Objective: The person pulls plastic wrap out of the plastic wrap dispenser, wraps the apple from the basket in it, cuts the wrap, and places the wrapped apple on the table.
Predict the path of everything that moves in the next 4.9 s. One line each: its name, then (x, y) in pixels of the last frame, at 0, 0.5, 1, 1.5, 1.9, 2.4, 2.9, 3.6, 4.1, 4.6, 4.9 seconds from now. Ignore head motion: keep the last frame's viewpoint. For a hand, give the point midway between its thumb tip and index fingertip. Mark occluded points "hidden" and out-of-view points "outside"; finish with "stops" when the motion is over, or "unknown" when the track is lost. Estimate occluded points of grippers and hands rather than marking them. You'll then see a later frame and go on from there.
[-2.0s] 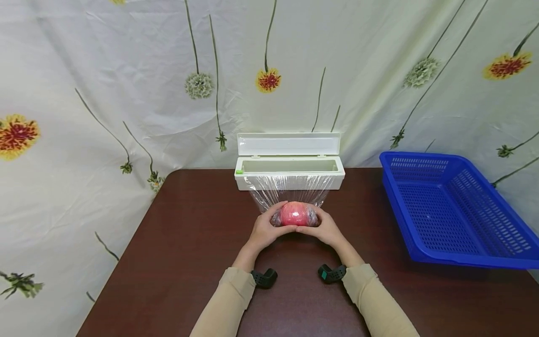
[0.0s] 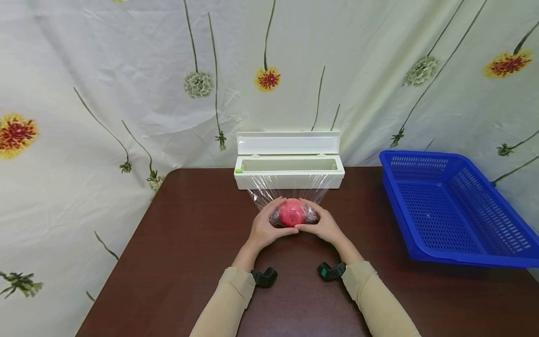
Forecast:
clear plastic wrap sheet: (291, 192) (291, 192) (291, 190) (291, 189) (291, 189) (290, 188) (290, 187) (288, 185) (268, 189) stops
left hand: (280, 213) (280, 212) (277, 208) (277, 206) (277, 206) (276, 204) (276, 205) (265, 200) (252, 195) (235, 185) (230, 180)
right hand: (287, 212) (288, 210) (289, 210) (287, 208) (287, 208) (287, 208) (288, 208) (294, 198) (294, 190) (284, 180) (274, 173)

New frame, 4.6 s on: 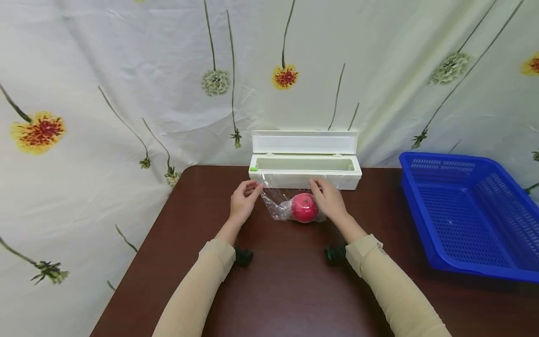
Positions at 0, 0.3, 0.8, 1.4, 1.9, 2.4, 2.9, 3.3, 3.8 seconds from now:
left hand: (250, 184) (244, 179) (244, 172) stops
right hand: (299, 180) (288, 173) (267, 166) (255, 168) (252, 171) (248, 172) stops

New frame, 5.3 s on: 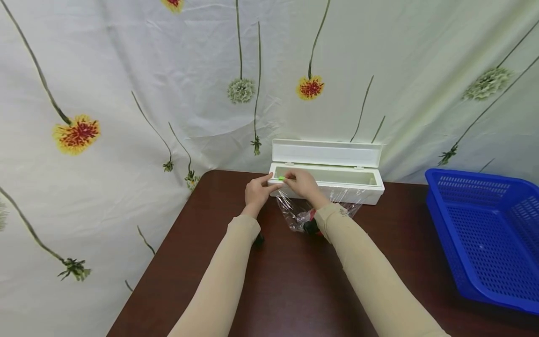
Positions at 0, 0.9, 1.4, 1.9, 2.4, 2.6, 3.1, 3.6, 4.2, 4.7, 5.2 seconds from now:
green slide cutter: (281, 178) (284, 178) (286, 178) (288, 179) (289, 179) (290, 178) (291, 178) (292, 178) stops
right hand: (273, 179) (276, 179) (278, 179) (280, 180) (281, 180) (282, 180) (283, 180) (284, 180) stops

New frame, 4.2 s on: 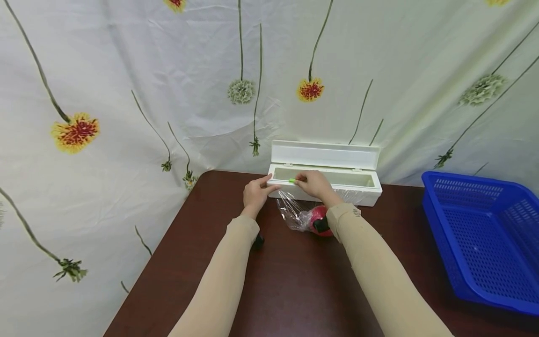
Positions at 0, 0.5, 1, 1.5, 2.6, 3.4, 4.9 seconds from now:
green slide cutter: (292, 181) (293, 181) (294, 181) (295, 180) (297, 181) (300, 181) (307, 182)
right hand: (284, 181) (286, 181) (286, 182) (287, 181) (290, 182) (292, 182) (298, 182)

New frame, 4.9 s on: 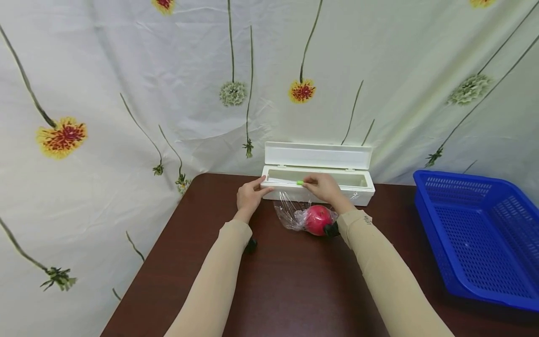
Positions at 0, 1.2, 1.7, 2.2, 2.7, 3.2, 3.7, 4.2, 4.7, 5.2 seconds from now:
green slide cutter: (301, 183) (312, 183) (313, 183) (315, 183) (316, 183) (319, 183) (321, 184) (325, 184) (328, 185) (332, 185)
right hand: (292, 184) (304, 184) (305, 184) (307, 184) (308, 184) (311, 184) (313, 185) (316, 184) (320, 184) (325, 185)

